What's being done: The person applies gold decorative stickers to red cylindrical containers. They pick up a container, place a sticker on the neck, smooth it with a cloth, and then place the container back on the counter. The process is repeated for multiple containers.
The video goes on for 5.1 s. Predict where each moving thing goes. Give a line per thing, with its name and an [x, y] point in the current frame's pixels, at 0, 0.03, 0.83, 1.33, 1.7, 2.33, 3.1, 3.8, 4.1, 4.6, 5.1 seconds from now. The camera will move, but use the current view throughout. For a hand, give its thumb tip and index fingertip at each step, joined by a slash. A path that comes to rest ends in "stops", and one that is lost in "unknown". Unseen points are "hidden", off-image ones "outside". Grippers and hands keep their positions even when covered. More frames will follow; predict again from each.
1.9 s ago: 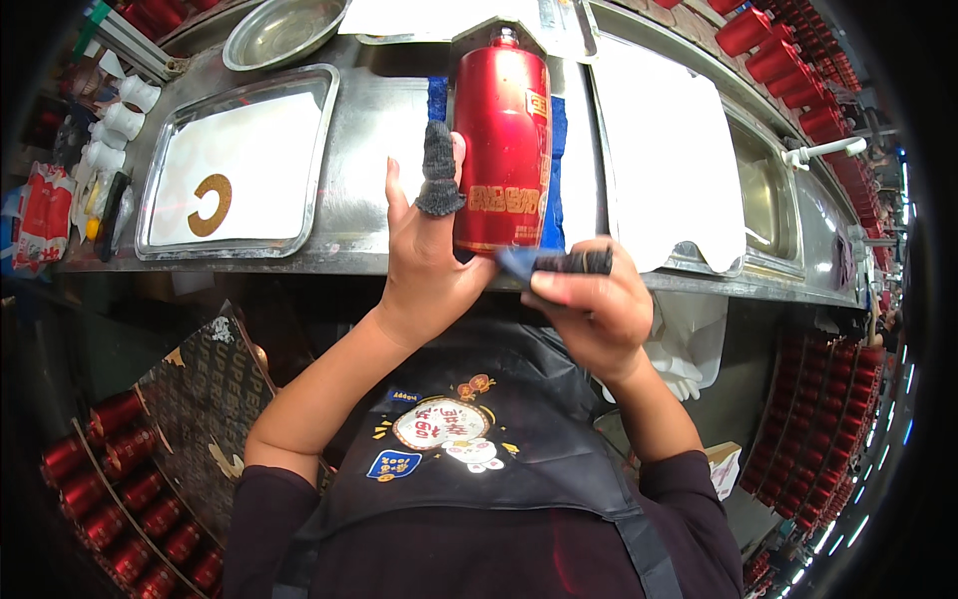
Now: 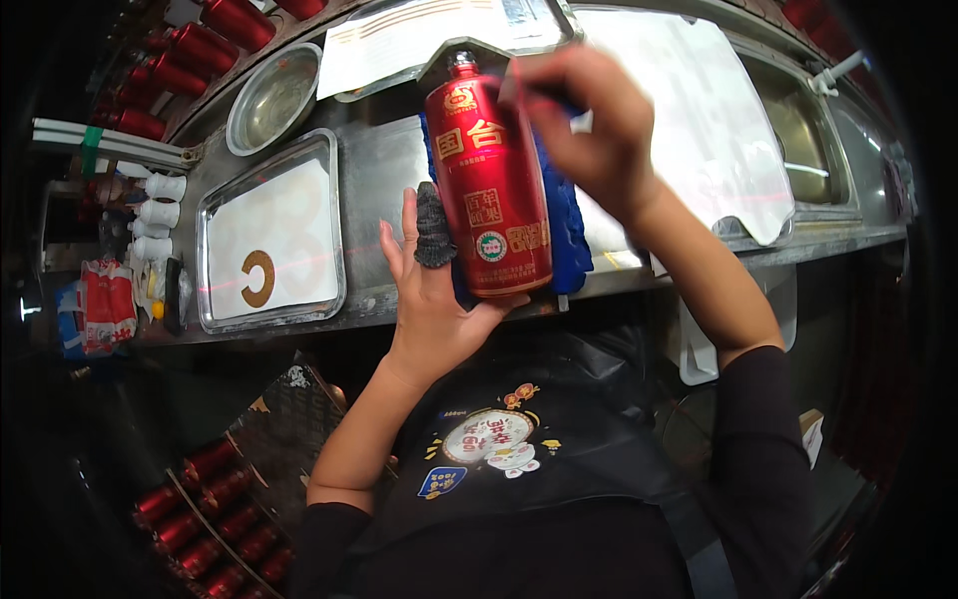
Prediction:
red bottle with gold lettering: [488, 180] [487, 179] [496, 180] [500, 177] [503, 177] [481, 179] [404, 297] [238, 526] [240, 517] hidden hidden
blue squeegee card: [524, 90] [514, 156] [568, 240] [536, 124] [601, 139] [546, 210] hidden hidden hidden [437, 261] [682, 265]
left hand: [510, 293]/[458, 200] [515, 293]/[458, 198] [522, 291]/[468, 202] [465, 170]/[465, 191] [513, 141]/[494, 123] [319, 136]/[366, 141] [296, 194]/[308, 191] [214, 532]/[219, 540] [216, 525]/[215, 535] [178, 336]/[177, 337] outside
right hand: [519, 164]/[519, 146] [518, 175]/[514, 159] [571, 224]/[585, 202] [526, 88]/[537, 72] [606, 117]/[609, 108] [548, 216]/[552, 182] [466, 396]/[435, 282] [382, 310]/[341, 231] [380, 309]/[328, 240] [425, 278]/[412, 213] [655, 198]/[651, 159]

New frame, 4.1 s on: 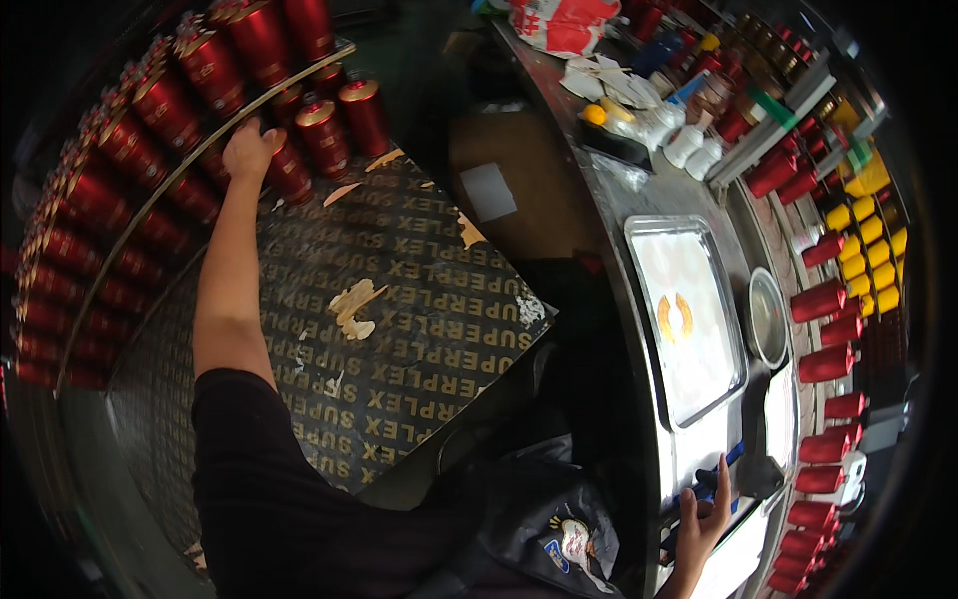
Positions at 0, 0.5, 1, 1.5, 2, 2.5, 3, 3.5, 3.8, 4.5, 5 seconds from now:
blue squeegee card: hidden [706, 518] [668, 598] [671, 579] [684, 556] [674, 574] [664, 588] outside outside outside outside
plain red bottle: [820, 301] [820, 301] [833, 372] [833, 376] [782, 426] [780, 505] [771, 509] [771, 497] [773, 492] [755, 474] [752, 465]
large white cover sheet: [733, 557] [733, 557] [733, 557] [733, 557] [733, 557] [733, 557] [733, 557] [733, 557] [732, 557] [737, 562] [724, 582]
left hand: [273, 131]/[255, 125] [643, 231]/[632, 217] [840, 360]/[845, 322] [846, 322]/[836, 330] [811, 351]/[799, 343] [736, 477]/[782, 441] [736, 483]/[770, 445] [734, 479]/[772, 437] [729, 487]/[769, 441] [733, 462]/[766, 422] [724, 469]/[756, 417]
right hand: [686, 492]/[723, 458] [705, 519]/[721, 496] [691, 575]/[702, 566] [692, 556]/[700, 547] [705, 526]/[718, 512] [712, 471]/[755, 451] [676, 572]/[697, 558] [659, 582]/[673, 576] [661, 582]/[672, 575] [704, 584]/[702, 585] outside

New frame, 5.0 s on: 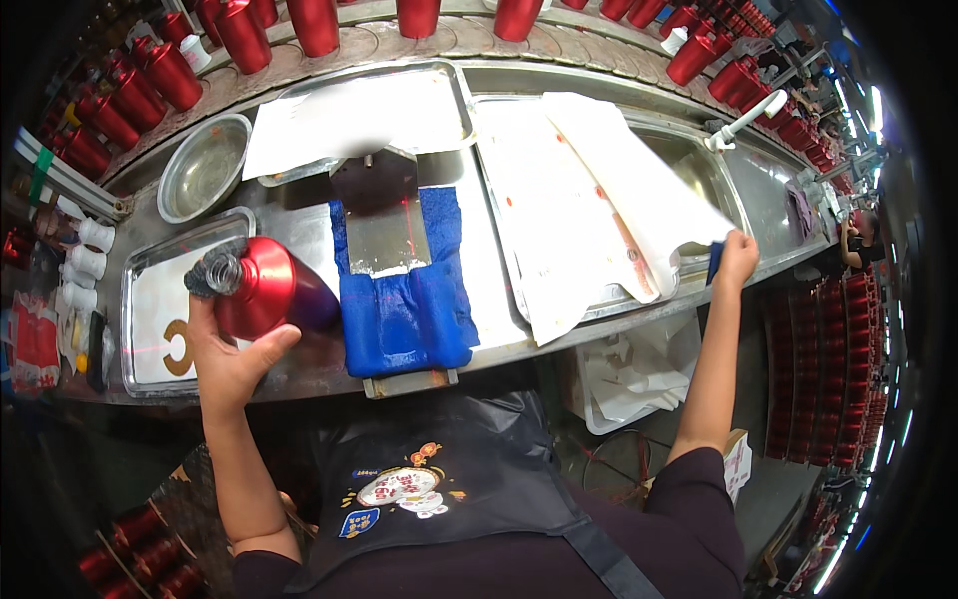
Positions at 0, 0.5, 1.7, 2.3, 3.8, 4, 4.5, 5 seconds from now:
blue squeegee card: [716, 261] [645, 209] hidden [503, 327] hidden hidden [334, 454] [359, 442]
plain red bottle: [272, 289] [269, 291] [286, 287] [284, 273] stops
large white cover sheet: [636, 187] [613, 134] [578, 428] hidden hidden hidden hidden hidden
gold C-shaped sticker: [184, 350] [184, 350] [184, 350] [184, 350] [156, 286] [145, 288] [178, 366] [249, 395]
left hand: [289, 330]/[234, 258] [283, 325]/[226, 254] [318, 325]/[248, 243] [202, 349]/[175, 329] [137, 294]/[128, 289] [134, 292]/[128, 292] [181, 349]/[153, 325] [241, 405]/[176, 351]
right hand: [730, 224]/[735, 228] [632, 171]/[637, 172] [738, 289]/[743, 281] [480, 257]/[466, 228] [421, 290]/[405, 266] [395, 332]/[376, 308] [267, 404]/[258, 392] [294, 374]/[275, 327]

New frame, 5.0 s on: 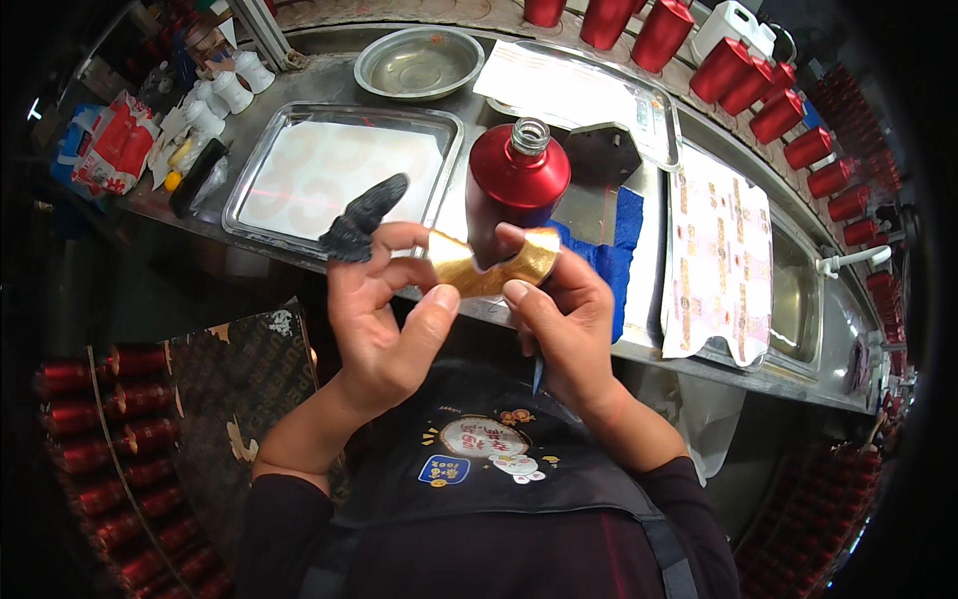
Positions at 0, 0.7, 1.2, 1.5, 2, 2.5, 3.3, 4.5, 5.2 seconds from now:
blue squeegee card: [539, 370] [605, 232] [592, 233] [582, 225] [592, 223] [591, 231] [598, 236] [592, 227] [587, 221]
gold C-shaped sticker: [491, 277] [535, 200] [534, 194] [534, 192] [538, 192] [536, 192] [535, 193] [516, 182] [517, 191]
left hand: [444, 285]/[395, 197] [474, 205]/[436, 163] [502, 174]/[483, 141] [512, 183]/[488, 141] [514, 187]/[485, 143] [513, 183]/[484, 141] [520, 169]/[498, 135] [544, 238]/[520, 211] [543, 220]/[505, 130]
right hand: [512, 282]/[501, 231] [578, 170]/[562, 142] [548, 177]/[548, 129] [551, 175]/[545, 129] [557, 170]/[540, 133] [550, 164]/[537, 129] [551, 170]/[535, 135] [558, 157]/[530, 135] [543, 153]/[527, 127]

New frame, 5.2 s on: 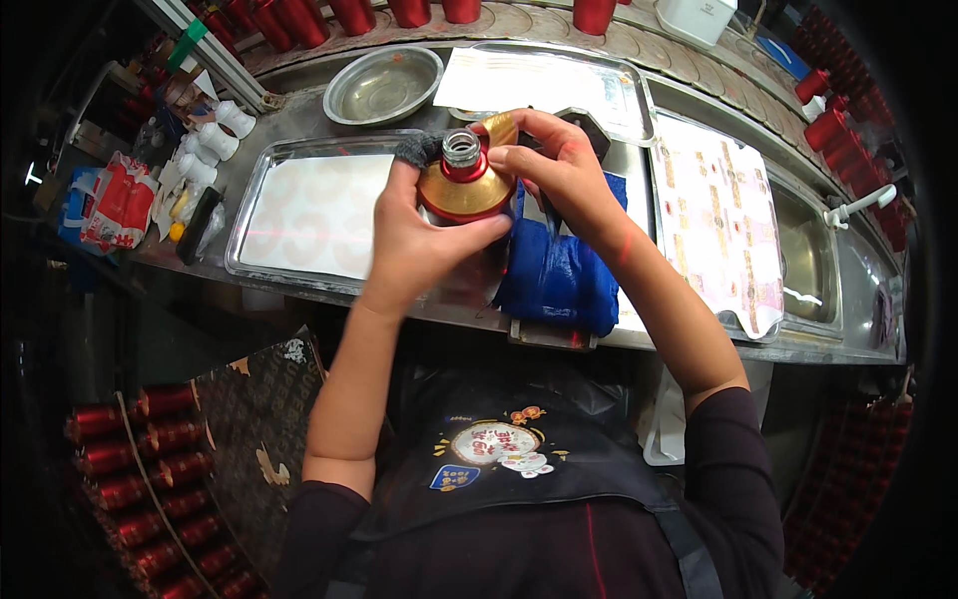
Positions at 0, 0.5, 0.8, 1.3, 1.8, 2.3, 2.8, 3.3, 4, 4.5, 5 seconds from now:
blue squeegee card: [551, 214] [543, 229] [547, 250] [546, 275] [549, 264] [548, 268] [549, 274] [558, 274] hidden hidden hidden
plain red bottle: [465, 195] [460, 223] stops
gold C-shaped sticker: [473, 198] [468, 226] [466, 236] [474, 240] [477, 234] [479, 232] [465, 230] [469, 242] [466, 245] [473, 249] [476, 246]
left hand: [505, 222]/[454, 140] [484, 254]/[442, 157] [470, 272]/[452, 165] [450, 219]/[453, 166] [457, 225]/[452, 164] [469, 232]/[452, 161] [477, 232]/[438, 171] [442, 234]/[439, 170] [480, 253]/[451, 175] [455, 235]/[436, 174] [472, 236]/[444, 179]
right hand: [492, 155]/[475, 132] [487, 183]/[484, 150] [488, 189]/[483, 164] [490, 220]/[488, 167] [489, 202]/[483, 160] [487, 209]/[483, 156] [495, 210]/[489, 157] [503, 215]/[500, 177] [491, 227]/[492, 176] [490, 236]/[488, 180] [490, 225]/[484, 184]

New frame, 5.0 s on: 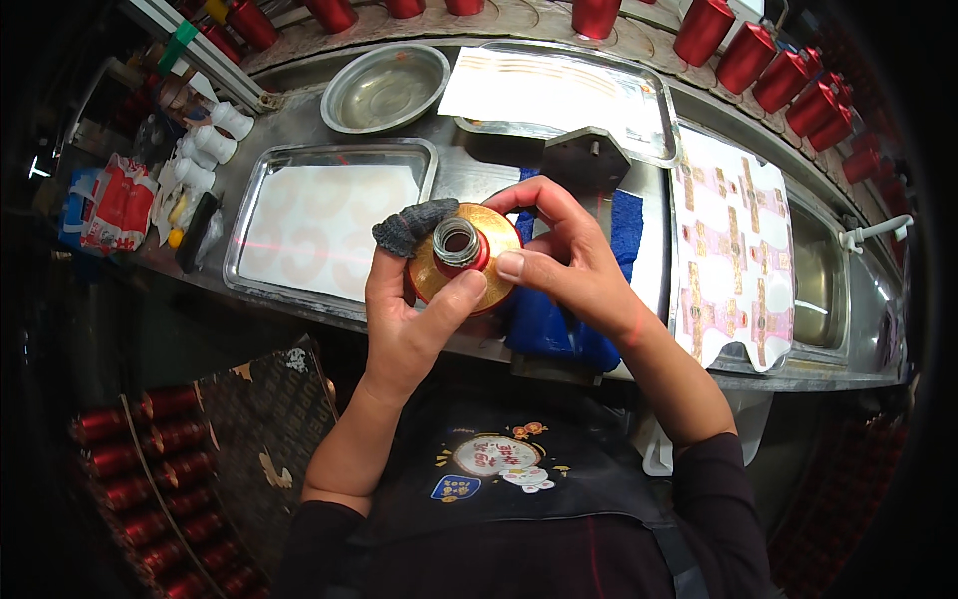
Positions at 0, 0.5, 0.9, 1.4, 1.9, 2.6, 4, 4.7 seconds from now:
blue squeegee card: hidden [575, 241] [541, 268] [568, 193] [535, 225] [481, 272] [492, 280] [421, 353]
plain red bottle: [465, 264] [465, 261] [466, 261] [473, 254] [479, 254] [480, 240] [481, 250] [474, 256]
gold C-shaped sticker: [482, 288] [481, 281] [473, 292] [487, 276] [481, 275] [474, 251] [476, 261] [474, 273]
left hand: [477, 280]/[448, 212] [466, 281]/[438, 206] [466, 296]/[435, 214] [481, 286]/[441, 210] [506, 311]/[459, 210] [528, 281]/[445, 208] [523, 300]/[448, 202] [508, 284]/[450, 217]
right hand: [498, 266]/[492, 213] [550, 179]/[534, 181] [527, 281]/[537, 240] [545, 177]/[556, 154] [548, 241]/[541, 218] [509, 300]/[476, 285] [497, 297]/[487, 280] [469, 349]/[429, 344]

